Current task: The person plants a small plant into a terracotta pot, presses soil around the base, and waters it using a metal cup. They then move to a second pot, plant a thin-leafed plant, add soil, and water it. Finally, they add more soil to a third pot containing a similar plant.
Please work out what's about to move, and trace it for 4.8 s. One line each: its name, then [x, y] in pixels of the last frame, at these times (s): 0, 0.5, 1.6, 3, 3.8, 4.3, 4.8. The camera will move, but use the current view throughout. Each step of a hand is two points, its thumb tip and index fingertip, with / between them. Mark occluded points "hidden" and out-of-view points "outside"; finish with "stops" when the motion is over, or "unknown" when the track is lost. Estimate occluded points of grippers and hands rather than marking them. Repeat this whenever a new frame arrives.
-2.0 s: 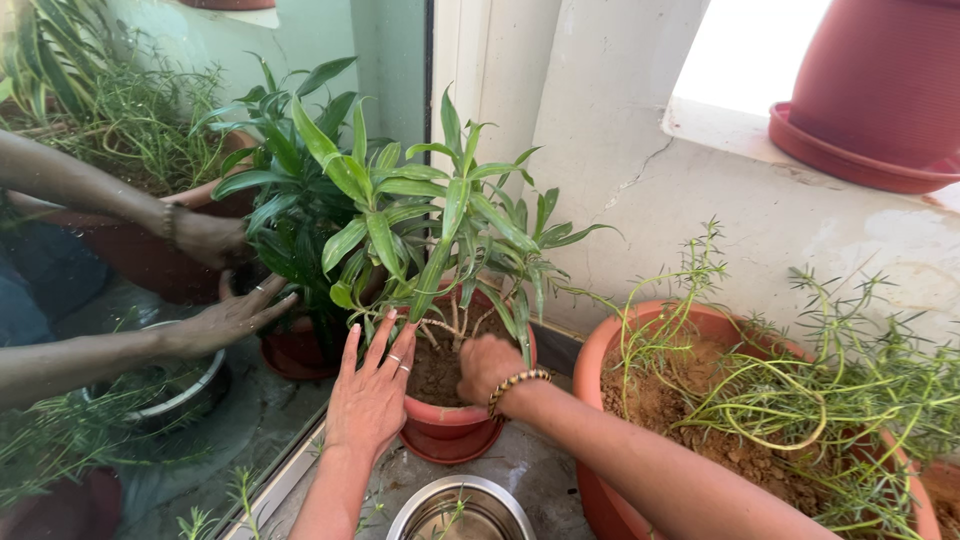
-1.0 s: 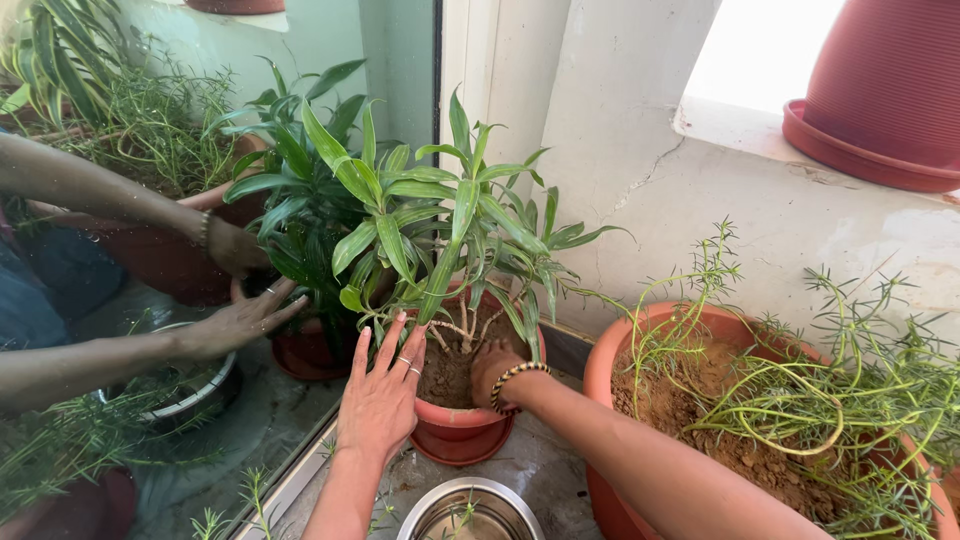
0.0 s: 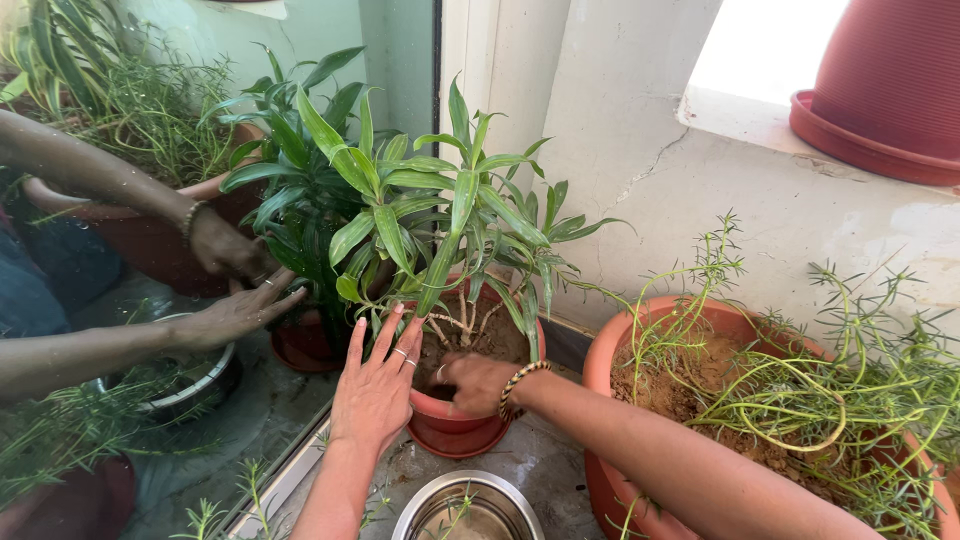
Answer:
right hand: [462, 404]/[430, 382] [460, 389]/[444, 370] [486, 350]/[486, 351] [510, 363]/[493, 337] [503, 348]/[495, 328] [503, 375]/[493, 348] [498, 379]/[476, 385]

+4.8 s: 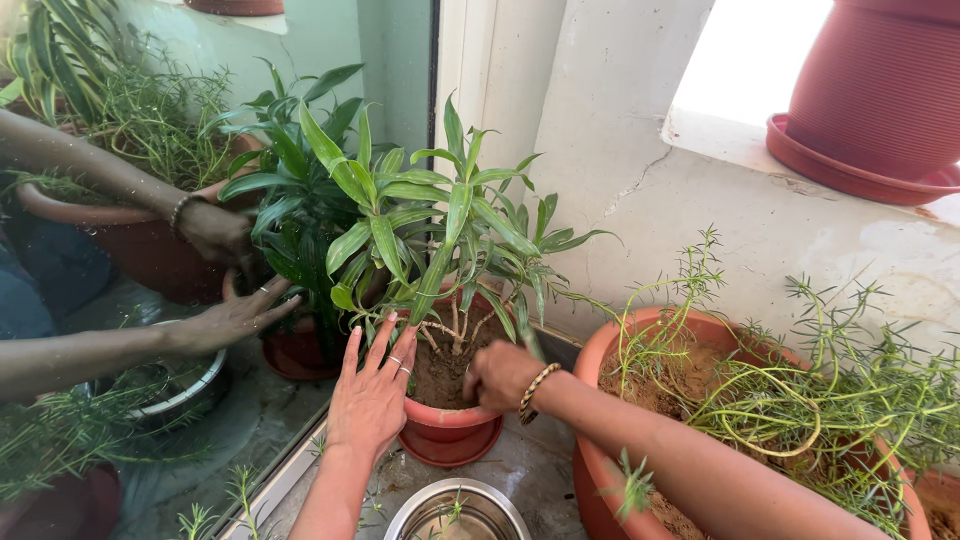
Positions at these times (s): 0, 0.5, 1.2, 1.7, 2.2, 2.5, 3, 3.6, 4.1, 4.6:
left hand: [395, 382]/[409, 338] [388, 386]/[407, 339] [390, 384]/[408, 339] [388, 385]/[406, 340] [390, 387]/[408, 340] [391, 385]/[407, 342] [386, 390]/[406, 343] [386, 394]/[404, 349] [388, 398]/[403, 351] [393, 406]/[405, 363]
right hand: [489, 390]/[468, 397] [472, 413]/[455, 406] [494, 386]/[472, 352] [491, 376]/[473, 338] [494, 385]/[475, 348] [483, 392]/[470, 361] [465, 404]/[438, 377] [481, 406]/[456, 397] [504, 402]/[499, 400] [491, 522]/[460, 504]

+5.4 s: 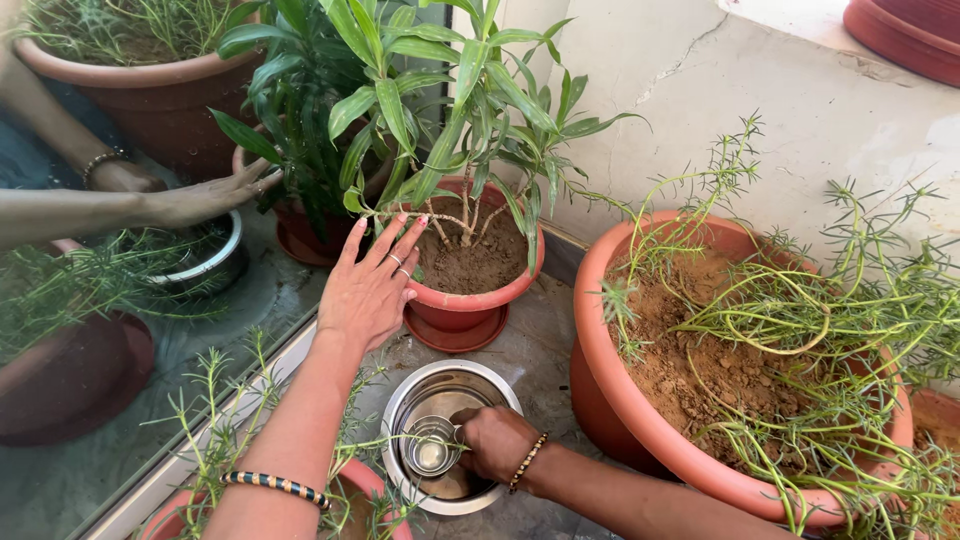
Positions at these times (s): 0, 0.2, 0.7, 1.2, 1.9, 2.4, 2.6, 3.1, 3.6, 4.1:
small steel cup: [430, 447] [439, 435] [469, 386] [467, 298] [491, 251] [484, 250] [481, 246] [471, 267] [448, 391] [440, 400]
left hand: [411, 288]/[412, 246] [412, 287]/[413, 247] [412, 287]/[411, 245] [415, 280]/[414, 235] [418, 266]/[426, 225] [419, 267]/[425, 227] [419, 267]/[425, 227] [418, 273]/[425, 229] [416, 290]/[429, 242] [430, 341]/[450, 298]
right hand: [464, 461]/[471, 448] [461, 453]/[469, 437] [475, 398]/[485, 387] [477, 291]/[493, 285] [491, 225]/[497, 215] [477, 221]/[488, 211] [481, 215]/[486, 205] [482, 259]/[492, 246] [469, 396]/[476, 388] [455, 432]/[478, 413]

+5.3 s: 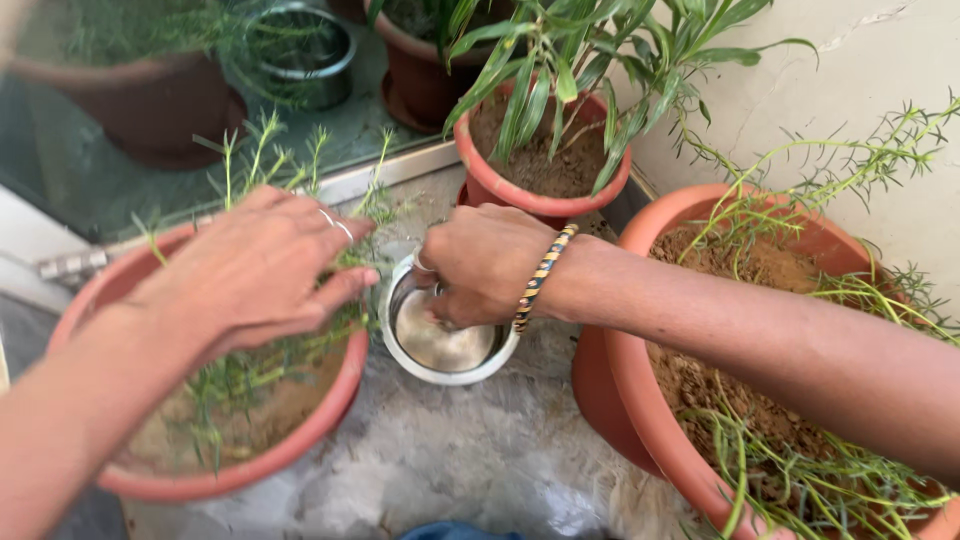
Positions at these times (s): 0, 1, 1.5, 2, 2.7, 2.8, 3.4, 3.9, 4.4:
medium terracotta pot with thin-leafed plant: [218, 375] [270, 341] [252, 367] [264, 347] [253, 341] [253, 341] [246, 349] [230, 349] [234, 351]
left hand: [367, 276]/[365, 221] [264, 335]/[254, 306] [146, 333]/[191, 375] [231, 359]/[232, 329] [219, 356]/[229, 343] [221, 358]/[229, 373] [48, 331]/[127, 324] [195, 421]/[196, 369] [184, 418]/[192, 410]
right hand: [439, 316]/[433, 291] [368, 442]/[361, 408] [374, 459]/[384, 418] [332, 394]/[318, 353] [369, 375]/[368, 349] [371, 374]/[372, 351] [356, 391]/[376, 376] [332, 478]/[320, 409] [276, 509]/[235, 427]

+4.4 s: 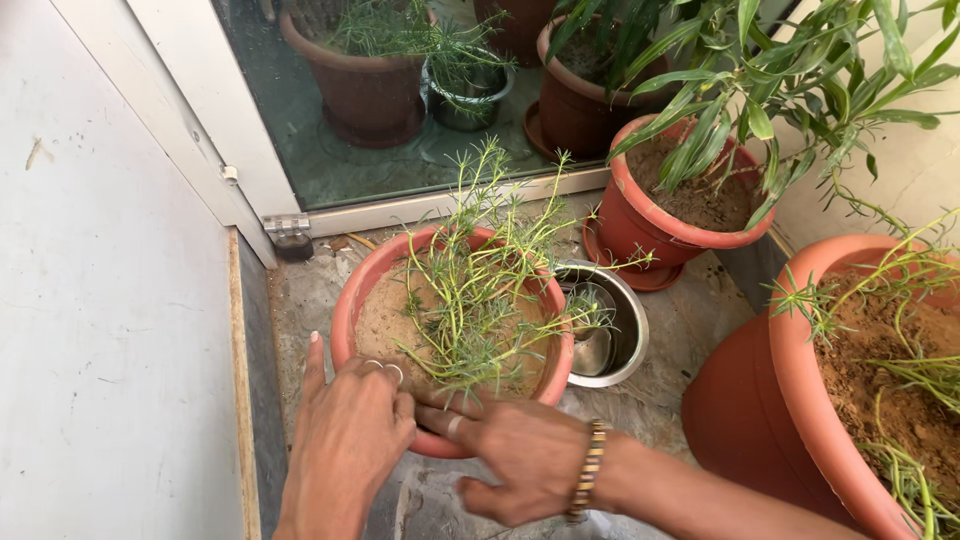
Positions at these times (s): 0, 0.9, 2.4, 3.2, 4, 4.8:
left hand: [395, 393]/[390, 388] [403, 383]/[408, 336] [397, 390]/[415, 325] [384, 386]/[403, 298] [361, 353]/[376, 283] [421, 343]/[429, 308]
right hand: [478, 487]/[431, 409] [502, 493]/[457, 417] [491, 501]/[465, 401] [469, 508]/[451, 420] [397, 396]/[397, 358] [548, 263]/[496, 250]

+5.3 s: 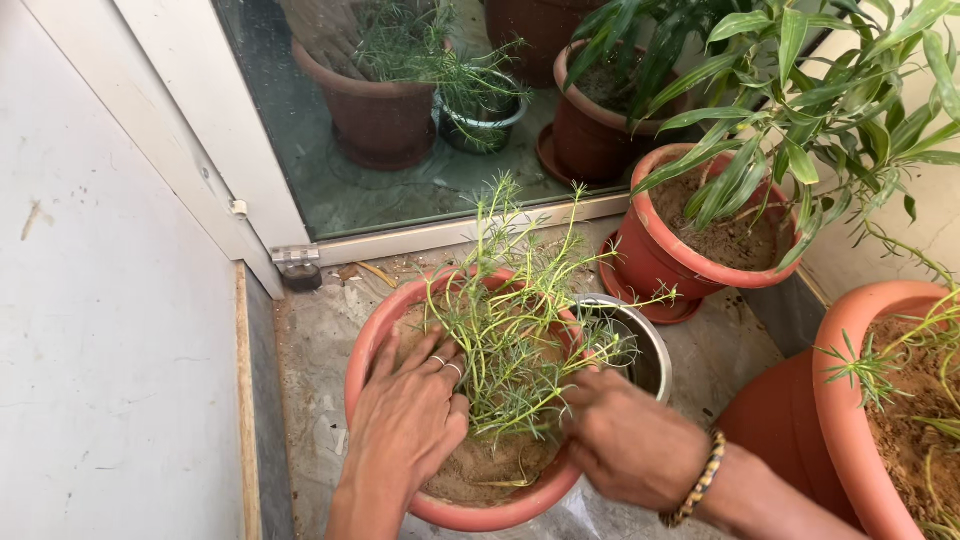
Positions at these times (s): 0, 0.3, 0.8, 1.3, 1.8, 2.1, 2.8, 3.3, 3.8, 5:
left hand: [456, 403]/[456, 349] [506, 475]/[462, 345] [487, 383]/[461, 362] [485, 383]/[464, 350] [486, 381]/[461, 353] [488, 388]/[463, 356] [494, 395]/[469, 359] [494, 393]/[468, 359] [491, 395]/[466, 360] [487, 388]/[458, 371]
right hand: [578, 451]/[583, 446] [556, 447]/[539, 417] [552, 452]/[503, 401] [558, 451]/[517, 393] [559, 408]/[528, 361] [554, 445]/[548, 414] [575, 455]/[547, 470] [547, 464]/[536, 430] [540, 458]/[537, 451] [510, 471]/[516, 442]

